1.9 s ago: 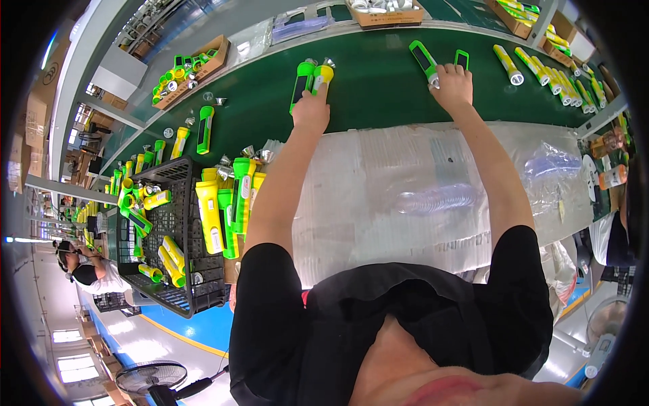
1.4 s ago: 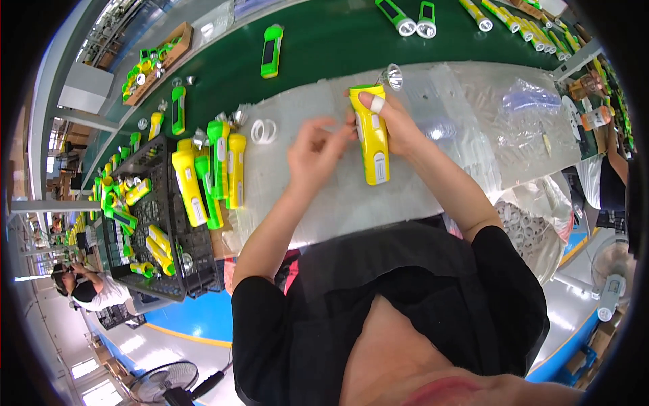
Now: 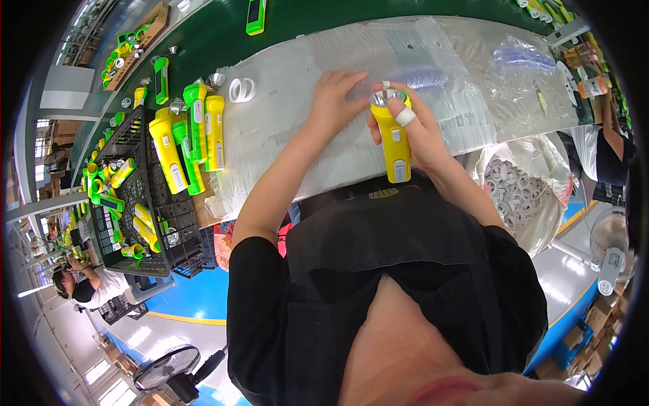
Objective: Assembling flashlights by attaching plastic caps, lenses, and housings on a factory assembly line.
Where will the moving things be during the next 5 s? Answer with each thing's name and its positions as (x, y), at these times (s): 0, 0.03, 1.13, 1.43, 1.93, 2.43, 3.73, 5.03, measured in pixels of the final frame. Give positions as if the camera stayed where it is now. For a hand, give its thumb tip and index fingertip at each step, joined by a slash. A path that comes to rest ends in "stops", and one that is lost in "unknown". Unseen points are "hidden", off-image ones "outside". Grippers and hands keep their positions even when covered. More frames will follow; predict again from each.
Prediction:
yellow and green flashlight: (393, 137) (393, 137) (303, 99) (305, 99) (315, 106) (332, 105) (343, 107) outside
green and yellow flashlight: (256, 15) (256, 15) (256, 15) (256, 15) (256, 15) (256, 15) (256, 15) outside
white plastic ring: (236, 90) (236, 90) (236, 91) (259, 62) (293, 81) (335, 75) (343, 66) outside
clear plastic lens: (360, 89) (358, 89) (294, 73) (292, 78) (299, 84) (332, 74) (341, 67) hidden
left hand: (364, 96)/(363, 72) (362, 96)/(360, 70) (252, 86)/(240, 80) (273, 82)/(263, 75) (314, 104)/(299, 78) (357, 97)/(330, 69) (363, 78)/(335, 58) (311, 8)/outside
right hand: (391, 95)/(372, 87) (389, 97)/(372, 88) (305, 79)/(296, 67) (301, 87)/(292, 73) (310, 83)/(300, 51) (362, 77)/(338, 60) (347, 70)/(359, 41) outside

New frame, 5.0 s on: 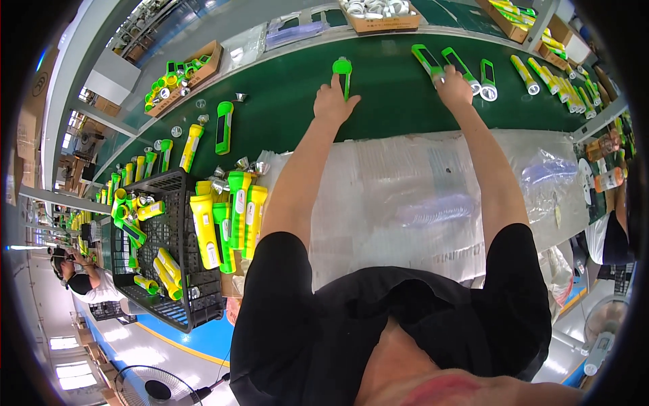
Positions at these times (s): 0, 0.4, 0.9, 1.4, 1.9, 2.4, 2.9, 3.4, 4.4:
yellow and green flashlight: (428, 63) (471, 70) stops
green and yellow flashlight: (343, 79) (386, 169) (379, 282) (413, 277) (424, 273) (398, 270) (368, 267) (367, 264) (360, 220)
white plastic ring: (440, 80) (474, 75) stops
white plastic ring: (287, 187) (287, 187) (287, 187) (287, 187) (287, 187) (287, 187) (287, 187) (287, 187) (306, 165)
clear plastic lens: hidden hidden hidden hidden (398, 199) (391, 228) (360, 231) (358, 231) (358, 192)
left hand: (356, 99)/(329, 72) (379, 170)/(357, 136) (360, 229)/(375, 209) (404, 220)/(402, 189) (400, 213)/(400, 184) (383, 245)/(396, 219) (345, 246)/(364, 221) (340, 246)/(362, 219) (312, 188)/(306, 178)
right hand: (431, 73)/(443, 63) (392, 128)/(381, 128) (373, 260)/(361, 239) (424, 237)/(407, 220) (433, 235)/(418, 221) (392, 242)/(380, 227) (358, 249)/(345, 230) (356, 249)/(344, 228) (352, 208)/(345, 188)

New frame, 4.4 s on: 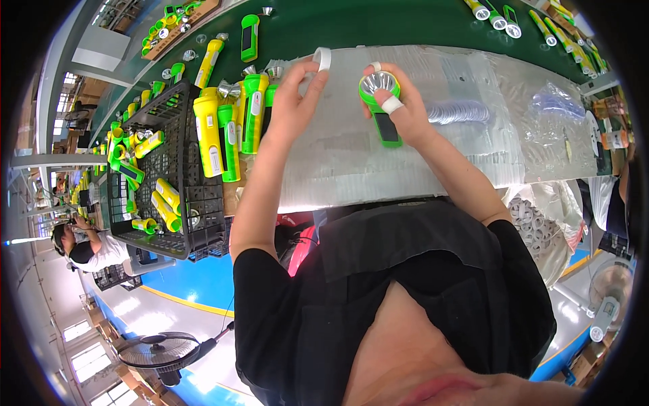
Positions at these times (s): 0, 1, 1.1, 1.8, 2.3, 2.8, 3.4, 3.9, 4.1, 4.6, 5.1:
green and yellow flashlight: (382, 110) (399, 113) (400, 112) (402, 111) (374, 112) (374, 25) (445, 17) stops
white plastic ring: (322, 60) (408, 86) (408, 87) (405, 80) (369, 91) (348, 1) (454, 32) stops
bunch of white plastic rings: hidden hidden hidden hidden hidden hidden (521, 224) (516, 215) (517, 216) (506, 217) (501, 223)
clear plastic lens: (378, 84) (407, 82) (408, 82) (386, 86) (369, 90) (420, 58) (459, 36) stops
left hand: (329, 81)/(323, 73) (415, 115)/(403, 84) (417, 115)/(403, 85) (417, 104)/(401, 80) (390, 93)/(380, 71) outside (503, 225)/(514, 204) (488, 217)/(510, 201) (488, 219)/(506, 202) (485, 217)/(502, 205) (482, 221)/(498, 209)
right hand: (374, 93)/(366, 73) (423, 96)/(407, 71) (424, 98)/(414, 78) (405, 85)/(421, 67) (363, 144)/(376, 124) (480, 169)/(487, 155) (527, 212)/(545, 213) (506, 223)/(522, 211) (509, 224)/(523, 207) (501, 226)/(505, 207) (498, 222)/(501, 207)

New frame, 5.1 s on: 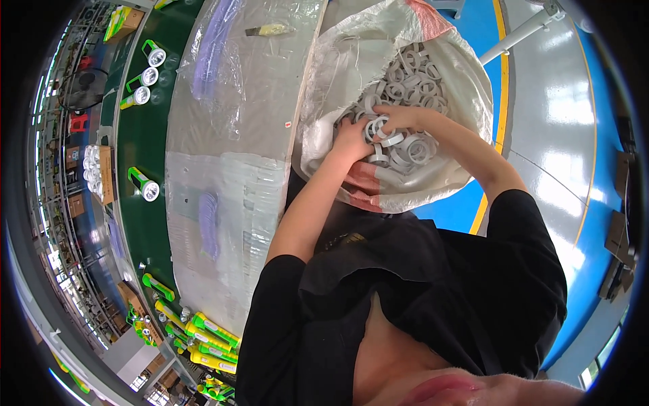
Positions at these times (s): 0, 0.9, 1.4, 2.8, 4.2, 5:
green and yellow flashlight: (158, 287) (158, 287) (158, 287) (159, 259) (230, 298) (234, 305)
bunch of white plastic rings: (378, 129) (399, 106) (182, 292) (206, 320) stops
left hand: (372, 146)/(366, 116) (394, 119)/(382, 77) (201, 271)/(166, 264) (219, 325)/(208, 325) (204, 278)/(187, 264) (215, 309)/(205, 293)
right hand: (373, 137)/(366, 109) (398, 99)/(387, 65) (187, 293)/(164, 245) (152, 271)/(151, 255) (208, 284)/(201, 275) (214, 306)/(213, 294)

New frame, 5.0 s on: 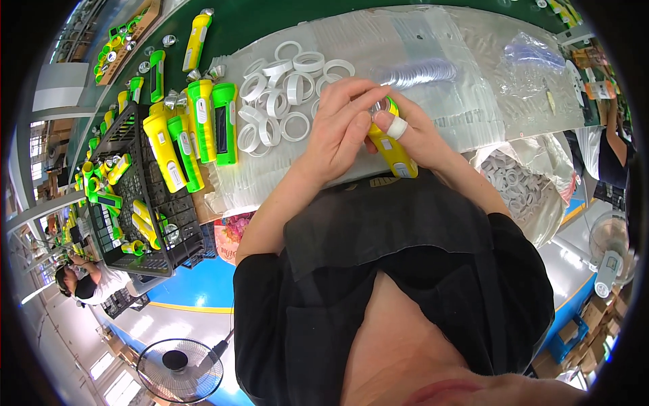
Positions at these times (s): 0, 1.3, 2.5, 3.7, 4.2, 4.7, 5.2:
green and yellow flashlight: (391, 141) (365, 96) (383, 95) outside outside outside outside
yellow and green flashlight: (197, 42) (197, 42) (197, 42) (197, 42) (224, 27) (245, 26) (227, 8)
white plastic ring: hidden (349, 56) (388, 60) outside outside outside outside
clear plastic lens: (377, 106) (354, 66) (389, 58) hidden hidden hidden hidden
left hand: (369, 114)/(383, 92) (357, 90)/(353, 60) (398, 91)/(385, 63) outside (236, 28)/(219, 24) (259, 35)/(253, 18) (243, 19)/outside
right hand: (375, 112)/(359, 100) (365, 69)/(353, 36) (394, 66)/(408, 38) outside outside outside (308, 22)/(290, 21)

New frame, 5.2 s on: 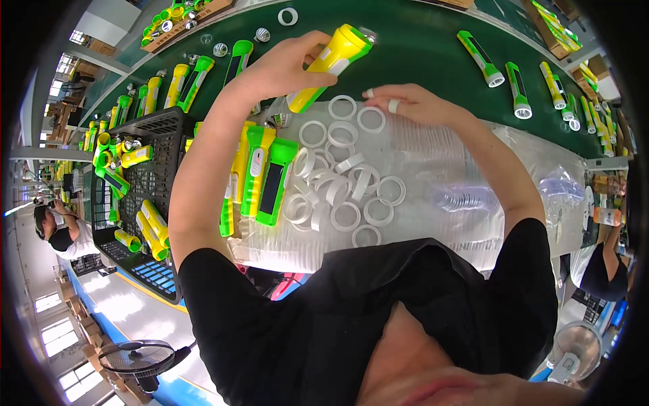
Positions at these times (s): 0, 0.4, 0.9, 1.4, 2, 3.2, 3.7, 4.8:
yellow and green flashlight: (328, 69) (331, 105) (453, 258) (427, 279) (456, 282) (434, 253) (425, 246) (447, 272)
white plastic ring: hidden hidden (374, 141) (374, 141) (374, 141) (365, 129) (421, 196) (465, 218)
clear plastic lens: hidden hidden hidden hidden (421, 184) (434, 203) hidden (464, 205)
left hand: (332, 81)/(331, 47) (344, 106)/(327, 66) (434, 151)/(448, 158) (446, 271)/(459, 247) (425, 197)/(432, 167) (377, 136)/(369, 105) (413, 219)/(421, 196) (456, 231)/(460, 209)
right hand: (385, 104)/(367, 92) (363, 131)/(354, 105) (450, 232)/(440, 185) (425, 257)/(413, 222) (466, 244)/(452, 222) (426, 211)/(428, 184) (417, 197)/(418, 165) (452, 216)/(482, 192)

